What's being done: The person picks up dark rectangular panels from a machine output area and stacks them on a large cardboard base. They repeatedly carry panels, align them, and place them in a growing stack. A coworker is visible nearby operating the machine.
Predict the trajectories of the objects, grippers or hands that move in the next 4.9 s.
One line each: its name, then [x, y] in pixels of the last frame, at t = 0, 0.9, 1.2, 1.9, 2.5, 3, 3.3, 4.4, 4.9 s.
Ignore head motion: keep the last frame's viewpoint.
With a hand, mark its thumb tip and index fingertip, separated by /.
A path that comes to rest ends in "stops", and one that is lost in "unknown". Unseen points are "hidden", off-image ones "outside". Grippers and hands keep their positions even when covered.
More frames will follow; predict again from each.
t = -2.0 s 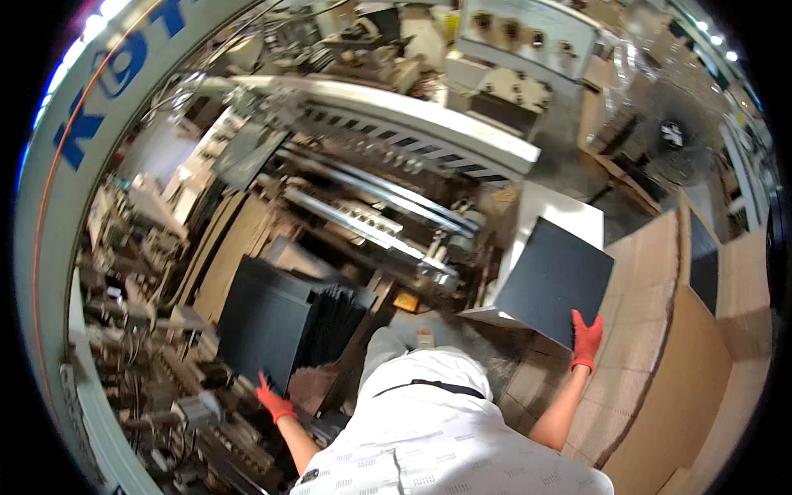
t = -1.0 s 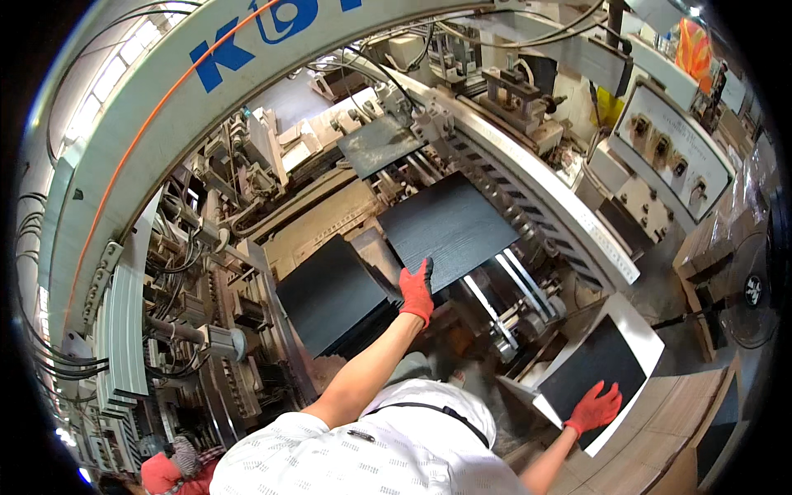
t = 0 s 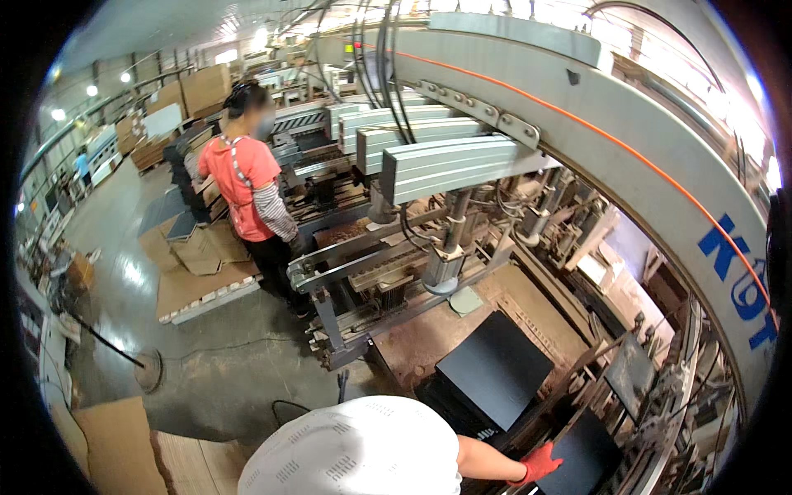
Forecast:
dark rectangular panel: [579, 458] hidden hidden hidden hidden hidden [555, 480] outside outside
dark rectangular panel: [495, 369] [495, 369] [495, 369] [495, 369] [495, 369] [472, 338] [514, 376] [573, 466] [576, 468]
left hand: [561, 459]/[550, 450] [489, 370]/[487, 350] [470, 369]/[461, 352] [437, 373]/[437, 368] [434, 356]/[426, 359] [425, 365]/[441, 352] [482, 357]/[487, 355] [562, 455]/[560, 450] [562, 452]/[563, 447]
right hand: outside [509, 377]/[518, 375] [476, 329]/[485, 326] [376, 223]/[382, 217] [442, 294]/[450, 283] [519, 361]/[534, 353] outside outside outside

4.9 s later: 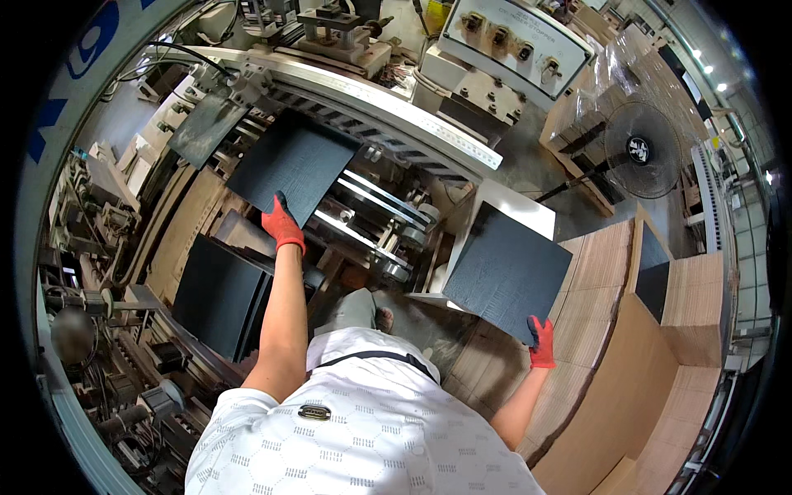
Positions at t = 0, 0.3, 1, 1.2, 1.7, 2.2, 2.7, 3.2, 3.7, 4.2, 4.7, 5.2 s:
dark rectangular panel: [507, 272] [498, 265] hidden hidden hidden hidden [476, 268] [476, 268] [476, 268] hidden hidden hidden
dark rectangular panel: [293, 167] [273, 178] [284, 173] [284, 173] [284, 173] [286, 172] [352, 247] [468, 273] [520, 304] [505, 265] [497, 263] hidden
dark rectangular panel: [219, 296] [219, 296] [219, 296] [219, 296] [219, 296] [241, 339] [223, 291] [292, 175] stops
left hand: [276, 194]/[273, 193] [274, 199]/[271, 208] [224, 316]/[209, 319] [217, 340]/[212, 348] [212, 346]/[219, 351] [253, 377]/[243, 373] [227, 327]/[225, 320] [281, 199]/[278, 211] [273, 192]/[274, 197] [276, 193]/[280, 207] [281, 224]/[273, 224] [210, 335]/[203, 344]
right hand: [533, 319]/[534, 315] [529, 298]/[531, 295] [326, 215]/[325, 220] [311, 193]/[315, 200] [312, 190]/[313, 193] [319, 198]/[315, 197] [408, 282]/[405, 277] [502, 336]/[502, 329] [533, 354]/[542, 343] [529, 305]/[534, 304] [474, 272]/[479, 262] [317, 197]/[310, 206]

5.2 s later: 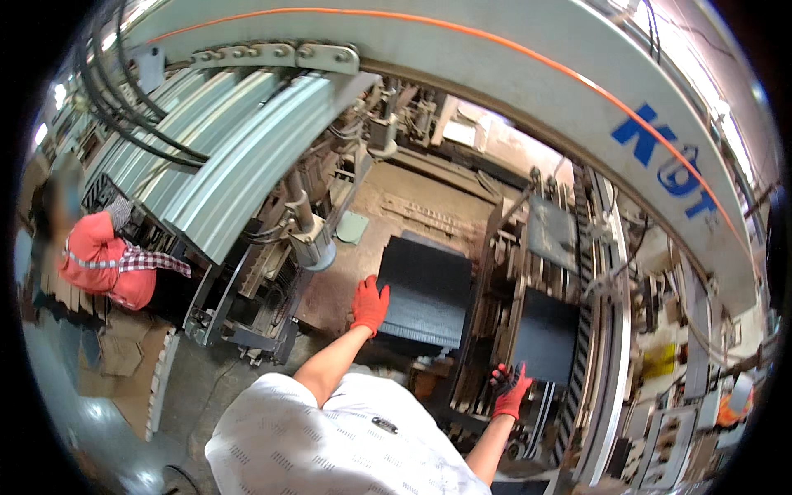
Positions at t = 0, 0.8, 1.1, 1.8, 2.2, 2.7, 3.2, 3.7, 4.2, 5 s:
dark rectangular panel: [546, 337] [549, 339] [530, 375] [507, 486] outside outside outside outside stops
dark rectangular panel: [423, 288] [385, 300] [397, 299] [538, 338] [540, 332] [537, 329] [540, 335] stops
dark rectangular panel: hidden [434, 301] [434, 301] [434, 301] [434, 301] [434, 301] [434, 301] [434, 301] [434, 301] [405, 298]
left hand: [387, 288]/[373, 277] [342, 302]/[341, 303] [350, 301]/[348, 300] [518, 341]/[510, 336] [521, 331]/[516, 328] [519, 325]/[514, 321] [522, 335]/[507, 333] [391, 306]/[383, 296] [378, 298]/[370, 302] [357, 310]/[354, 320]
right hand: [531, 370]/[519, 363] [525, 366]/[525, 370] [510, 408]/[508, 404] outside outside outside outside [523, 412]/[519, 404] [528, 361]/[521, 363] [525, 362]/[526, 360]

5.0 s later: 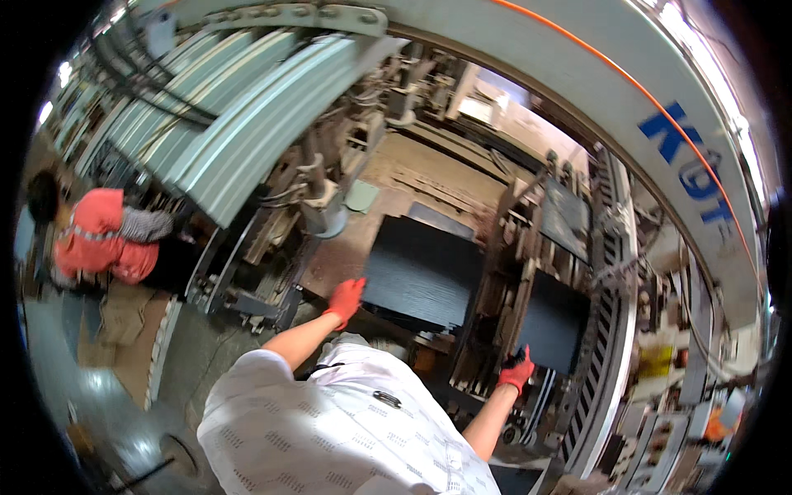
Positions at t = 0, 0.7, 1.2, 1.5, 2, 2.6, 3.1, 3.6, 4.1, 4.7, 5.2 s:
dark rectangular panel: [552, 322] [496, 423] [470, 492] outside outside [495, 489] stops
dark rectangular panel: [416, 271] [474, 294] [550, 324] [556, 331] [554, 319] [554, 330] [554, 330] [555, 328] [542, 363] outside outside
dark rectangular panel: hidden hidden [439, 276] [439, 276] [439, 276] [439, 276] [439, 276] [426, 279] [473, 303] [553, 325] [553, 325]
left hand: [365, 280]/[361, 290] [434, 288]/[433, 283] [527, 318]/[515, 314] [534, 318]/[524, 311] [534, 312]/[525, 308] [449, 299]/[447, 278] [391, 267]/[375, 254] [351, 283]/[354, 278] [423, 281]/[427, 275] [531, 320]/[523, 314] [535, 311]/[528, 306]
right hand: [529, 347]/[530, 346] [466, 467]/[472, 461] outside outside outside [487, 481]/[492, 483] [529, 345]/[531, 355] [521, 338]/[522, 341] [516, 411]/[519, 404] outside outside

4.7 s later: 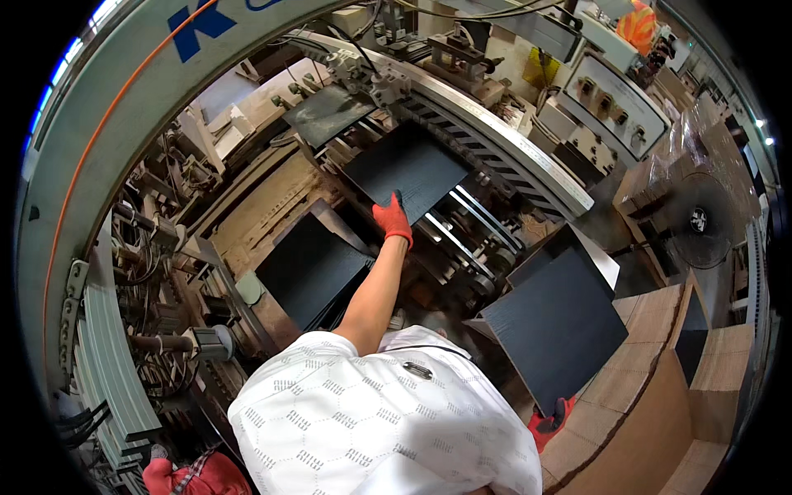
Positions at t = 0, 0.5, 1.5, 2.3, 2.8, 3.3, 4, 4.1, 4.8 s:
dark rectangular panel: [554, 328] [576, 339] [565, 294] [565, 294] [565, 294] hidden hidden hidden hidden
stack of dark panels: hidden hidden [564, 300] [564, 300] [569, 297] [572, 303] [552, 312] [554, 316] [569, 338]
left hand: [393, 192]/[387, 197] [386, 185]/[381, 188] [503, 280]/[509, 254] [556, 264]/[543, 271] [552, 263]/[555, 272] [560, 277]/[552, 283] [523, 314]/[508, 311] [522, 324]/[506, 322] [563, 317]/[548, 295]
right hand: [559, 406]/[569, 393] [569, 405]/[582, 395] [473, 395]/[478, 400] [484, 412]/[484, 418] [569, 380]/[578, 384] [574, 346]/[579, 341] [517, 362]/[531, 352] [511, 363]/[531, 349] [565, 381]/[565, 374]

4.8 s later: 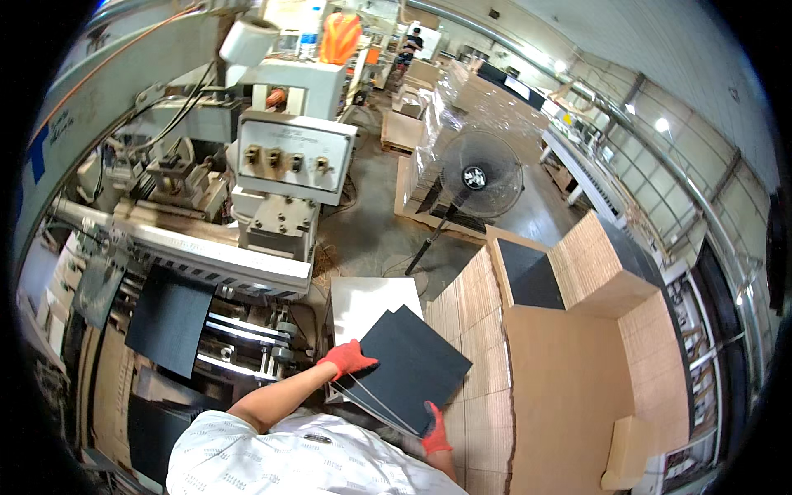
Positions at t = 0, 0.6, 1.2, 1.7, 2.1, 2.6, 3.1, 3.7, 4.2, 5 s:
stack of dark panels: [402, 369] [405, 327] [401, 325] [409, 334] stops
left hand: [377, 361]/[353, 350] [386, 351]/[384, 364] [375, 274]/[387, 271] [372, 276]/[383, 276] [370, 287]/[379, 280] [374, 300]/[382, 288] [374, 298]/[381, 292] [374, 283]/[386, 278] [376, 285]/[389, 279] [365, 302]/[373, 303]
right hand: [430, 403]/[427, 395] [424, 345]/[451, 313] [438, 364]/[471, 343] [449, 379]/[462, 366] [444, 380]/[459, 368] [420, 390]/[436, 383] [419, 386]/[437, 377] [418, 379]/[453, 367] [419, 381]/[446, 361] [426, 378]/[454, 357]

